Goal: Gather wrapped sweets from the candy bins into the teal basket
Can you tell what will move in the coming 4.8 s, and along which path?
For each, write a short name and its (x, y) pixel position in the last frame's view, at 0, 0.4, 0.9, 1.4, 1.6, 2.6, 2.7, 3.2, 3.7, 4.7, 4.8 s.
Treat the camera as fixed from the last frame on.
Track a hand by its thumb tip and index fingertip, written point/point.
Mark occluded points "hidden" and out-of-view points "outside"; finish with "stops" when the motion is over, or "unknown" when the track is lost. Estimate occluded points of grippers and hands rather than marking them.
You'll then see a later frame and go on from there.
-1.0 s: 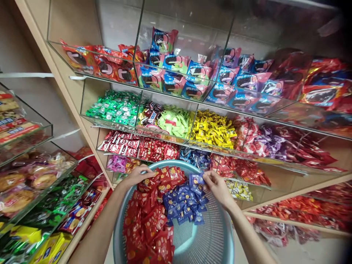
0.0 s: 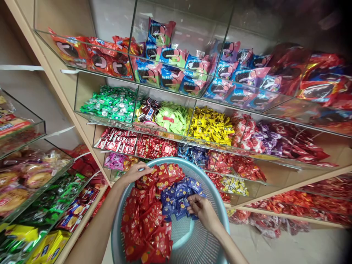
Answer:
teal plastic basket: (171, 221) (170, 221) (170, 220) (169, 221) (169, 221) (169, 213) (169, 213) stops
blue wrapped sweet: hidden hidden hidden hidden hidden hidden hidden (178, 169) (155, 171) (154, 170) (161, 167)

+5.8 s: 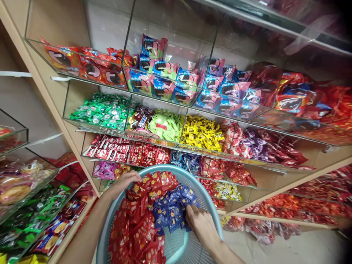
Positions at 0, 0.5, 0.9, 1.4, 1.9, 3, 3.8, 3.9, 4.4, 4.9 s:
blue wrapped sweet: hidden hidden hidden hidden (194, 160) (152, 180) (147, 180) (147, 180) (150, 182) (179, 179)
right hand: (191, 213)/(189, 216) (184, 211)/(186, 212) (199, 164)/(199, 165) (192, 159)/(195, 162) (192, 159)/(196, 161) (154, 186)/(153, 174) (147, 185)/(150, 189) (147, 184)/(150, 188) (150, 185)/(153, 188) (181, 184)/(181, 188)

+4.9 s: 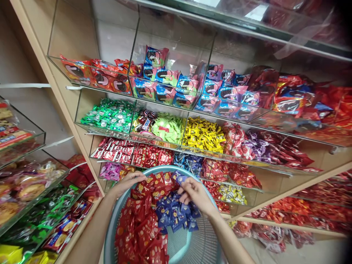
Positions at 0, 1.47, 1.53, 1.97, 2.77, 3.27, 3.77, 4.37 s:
teal plastic basket: (163, 226) (164, 216) (164, 215) (164, 214) (165, 214) (164, 216) (164, 219) (163, 223)
blue wrapped sweets: hidden hidden hidden hidden hidden (200, 164) (203, 174) (191, 187)
right hand: (183, 183)/(183, 187) (194, 162)/(192, 161) (194, 162)/(192, 161) (193, 162)/(192, 165) (194, 159)/(193, 161) (203, 160)/(201, 161) (207, 170)/(205, 168) (198, 189)/(197, 188)

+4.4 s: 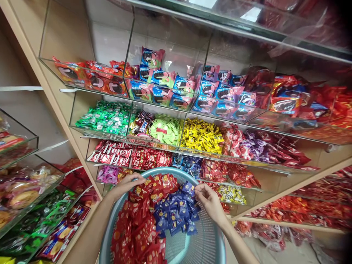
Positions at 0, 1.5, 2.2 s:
blue wrapped sweets: (190, 189) (192, 200) hidden
right hand: (197, 191)/(196, 190) (196, 199)/(195, 196) (214, 227)/(213, 214)

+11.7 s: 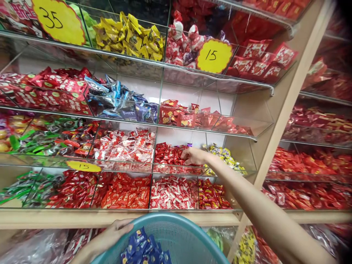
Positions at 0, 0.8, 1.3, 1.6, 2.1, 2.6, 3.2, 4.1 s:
teal plastic basket: (161, 251) (163, 247) (167, 243) (164, 246) (164, 249) (162, 250) (161, 253) (161, 260)
handful of small red wrapped sweets: hidden hidden hidden hidden (189, 151) (188, 151) (189, 149) (179, 155)
right hand: (185, 163)/(182, 159) (193, 158)/(191, 159) (191, 166)/(190, 161) (190, 163)/(188, 155) (184, 159)/(184, 152) (183, 144)/(184, 146) (187, 145)/(187, 144) (175, 162)/(180, 156)

